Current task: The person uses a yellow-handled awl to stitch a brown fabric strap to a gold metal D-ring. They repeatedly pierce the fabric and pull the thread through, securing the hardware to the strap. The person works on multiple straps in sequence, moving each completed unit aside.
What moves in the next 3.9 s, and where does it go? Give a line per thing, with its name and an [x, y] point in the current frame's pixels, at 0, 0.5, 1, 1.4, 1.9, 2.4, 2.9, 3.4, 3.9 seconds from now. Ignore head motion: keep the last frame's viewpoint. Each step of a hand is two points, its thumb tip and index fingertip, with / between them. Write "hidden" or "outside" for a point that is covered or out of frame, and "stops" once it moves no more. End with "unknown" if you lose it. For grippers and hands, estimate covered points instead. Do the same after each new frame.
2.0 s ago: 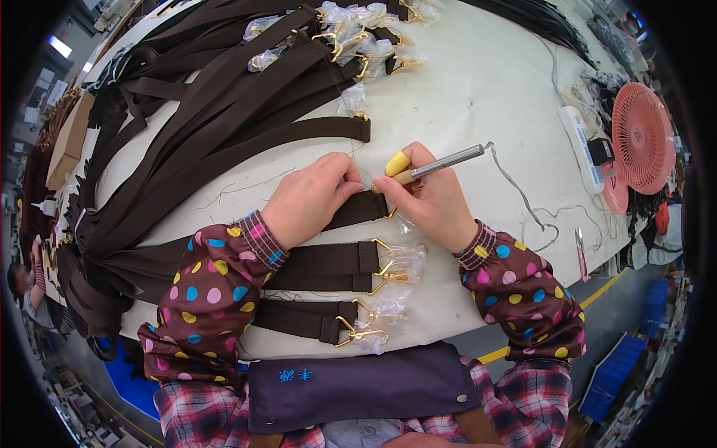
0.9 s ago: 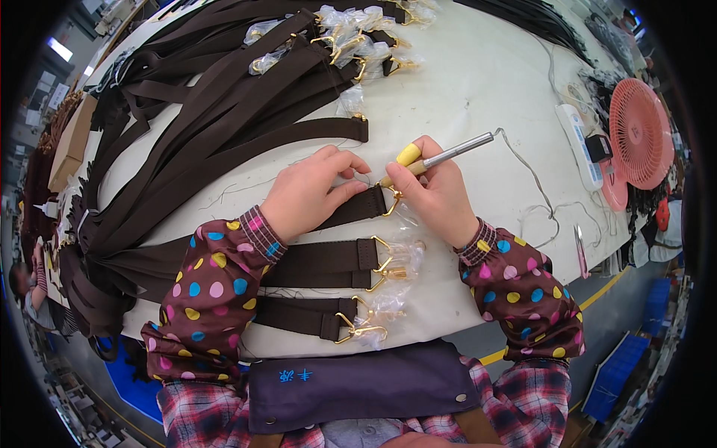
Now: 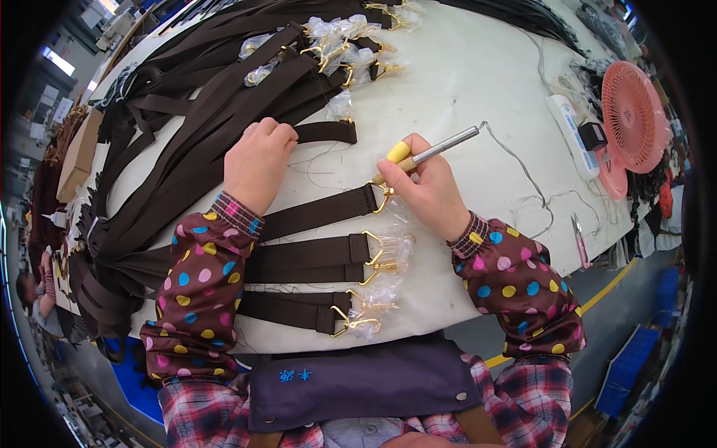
corded awl-like tool with metal barrel: [432, 151] [445, 162] [436, 172] [427, 178] [424, 179] [437, 166] [426, 164] [428, 165] [435, 167]
left hand: [300, 149]/[300, 139] [344, 210]/[331, 193] [355, 216]/[351, 197] [349, 205]/[345, 201] [350, 203]/[343, 198] [351, 198]/[344, 184] [358, 183]/[350, 184] [352, 195]/[346, 189] [335, 210]/[338, 197]
right hand: [379, 168]/[390, 167] [391, 173]/[403, 167] [378, 194]/[390, 184] [376, 199]/[389, 189] [374, 199]/[390, 190] [380, 182]/[395, 178] [375, 177]/[391, 173] [375, 178]/[392, 171] [381, 185]/[394, 180]

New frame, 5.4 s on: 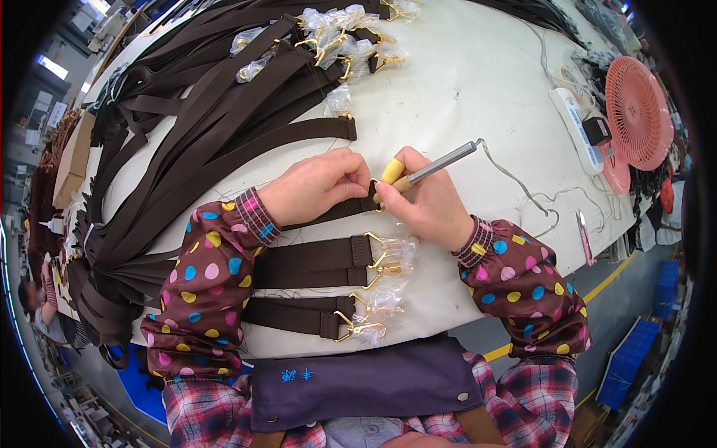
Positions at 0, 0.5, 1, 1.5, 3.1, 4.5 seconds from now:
corded awl-like tool with metal barrel: [432, 167] [425, 168] [422, 168] [434, 163] [477, 133] [488, 135]
brown strap with gold ring: [351, 205] [351, 202] [351, 202] [350, 220] hidden hidden
small bunch of brown straps with gold clasps: [315, 282] [315, 282] [315, 282] [315, 282] [46, 265] [100, 304]
left hand: [359, 191]/[358, 184] [354, 178]/[347, 175] [354, 181]/[348, 176] [337, 240]/[329, 203] [39, 275]/[24, 268] [195, 296]/[179, 272]
right hand: [379, 187]/[393, 182] [370, 183]/[386, 175] [369, 182]/[385, 175] [378, 177]/[392, 170] [440, 127]/[446, 128] [445, 126]/[451, 128]

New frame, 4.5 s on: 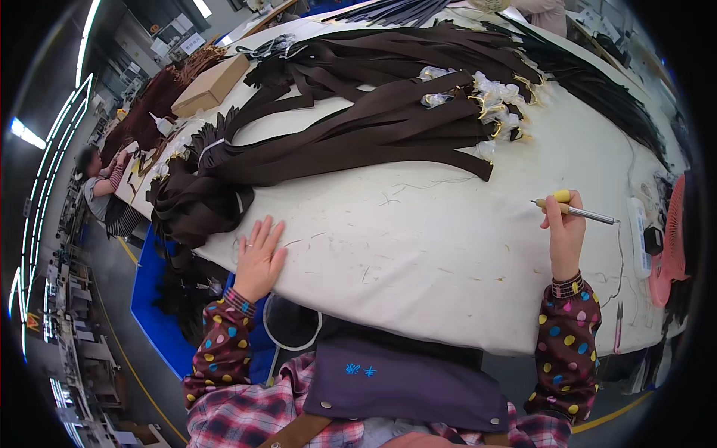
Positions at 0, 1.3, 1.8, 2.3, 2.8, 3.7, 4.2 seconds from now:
corded awl-like tool with metal barrel: [575, 212] [579, 220] [530, 196] [490, 197] [505, 278] [478, 262] [476, 245]
small bunch of brown straps with gold clasps: [190, 202] [207, 173] [196, 151] stops
brown strap with gold ring: [470, 164] [470, 164] [470, 164] [449, 177] [459, 255] [428, 243] [423, 236]
brown strap with gold ring: hidden hidden [441, 87] [443, 79] [447, 212] [435, 205] [435, 205]
large tied bundle of brown straps: [353, 132] [353, 132] [353, 132] [353, 132] [353, 132] [355, 162] [350, 161]
left hand: [286, 248]/[283, 221] [192, 145]/[186, 146] [402, 112]/[392, 87] [425, 97]/[421, 77] [437, 190]/[438, 169] [280, 153]/[274, 151] [366, 135]/[363, 104]
right hand: [548, 195]/[551, 200] [557, 204]/[560, 209] [512, 181]/[519, 170] [481, 193]/[483, 186] [488, 276]/[491, 269] [464, 257]/[465, 247] [456, 243]/[460, 232]

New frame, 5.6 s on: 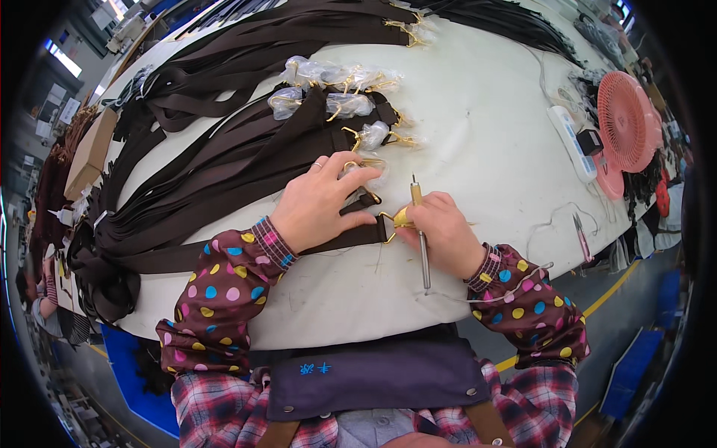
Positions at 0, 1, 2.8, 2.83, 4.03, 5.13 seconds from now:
corded awl-like tool with metal barrel: [421, 234] [424, 209] [432, 194] [432, 194] [426, 187] [428, 188]
brown strap with gold ring: [356, 204] [332, 162] stops
left hand: [369, 212]/[375, 169] [359, 236]/[361, 206] [356, 238]/[355, 227] [355, 236]/[356, 221] [360, 204]/[353, 200] [356, 204]/[351, 200]
right hand: [401, 231]/[405, 220] [402, 203]/[395, 189] [380, 216]/[398, 207] [379, 216]/[398, 207] [379, 203]/[395, 193] [378, 203]/[393, 194]

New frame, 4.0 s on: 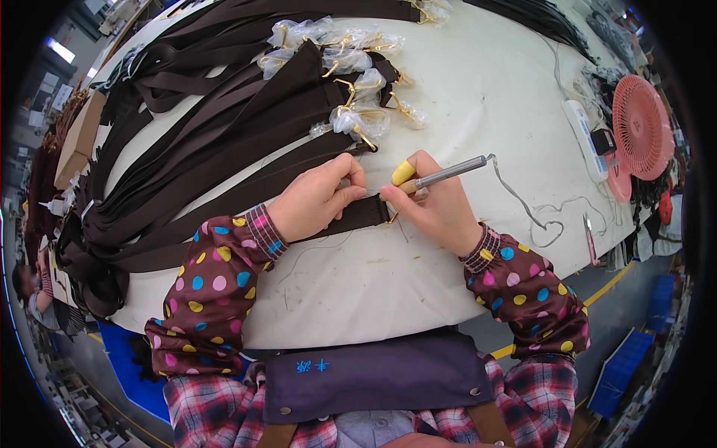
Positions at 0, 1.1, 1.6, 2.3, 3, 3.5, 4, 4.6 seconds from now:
corded awl-like tool with metal barrel: [437, 177] [439, 178] [439, 177] [437, 177] [433, 179] [463, 177] [450, 192] [441, 199]
left hand: [363, 192]/[355, 187] [359, 192]/[353, 187] [362, 196]/[356, 181] [363, 192]/[349, 187] [363, 188]/[351, 186] [357, 223]/[340, 198] [365, 227]/[361, 205] [362, 203]/[353, 201]
right hand: [384, 192]/[403, 182] [384, 192]/[400, 183] [384, 190]/[400, 180] [383, 192]/[398, 183] [381, 194]/[396, 184] [400, 182]/[419, 175] [393, 206]/[406, 196] [386, 216]/[404, 204]

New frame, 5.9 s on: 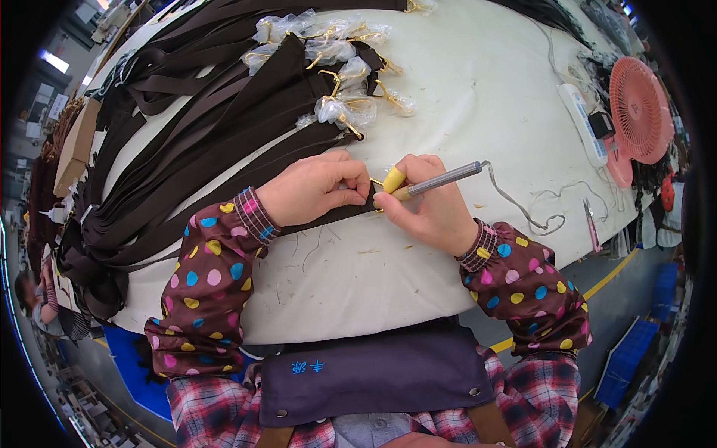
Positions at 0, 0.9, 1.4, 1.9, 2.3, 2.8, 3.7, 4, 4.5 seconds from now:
corded awl-like tool with metal barrel: [434, 183] [429, 183] [427, 175] [419, 174] [417, 175] [429, 168] [421, 170] [437, 169] [413, 188]
left hand: [356, 203]/[359, 193] [358, 198]/[359, 190] [354, 180]/[348, 178] unknown
right hand: [380, 201]/[394, 189] [378, 202]/[393, 190] [372, 188]/[389, 176] [368, 183]/[388, 173] [369, 183]/[386, 173] [373, 177]/[393, 169] [371, 178]/[390, 171] [386, 171]/[397, 160] [390, 174]/[392, 164]

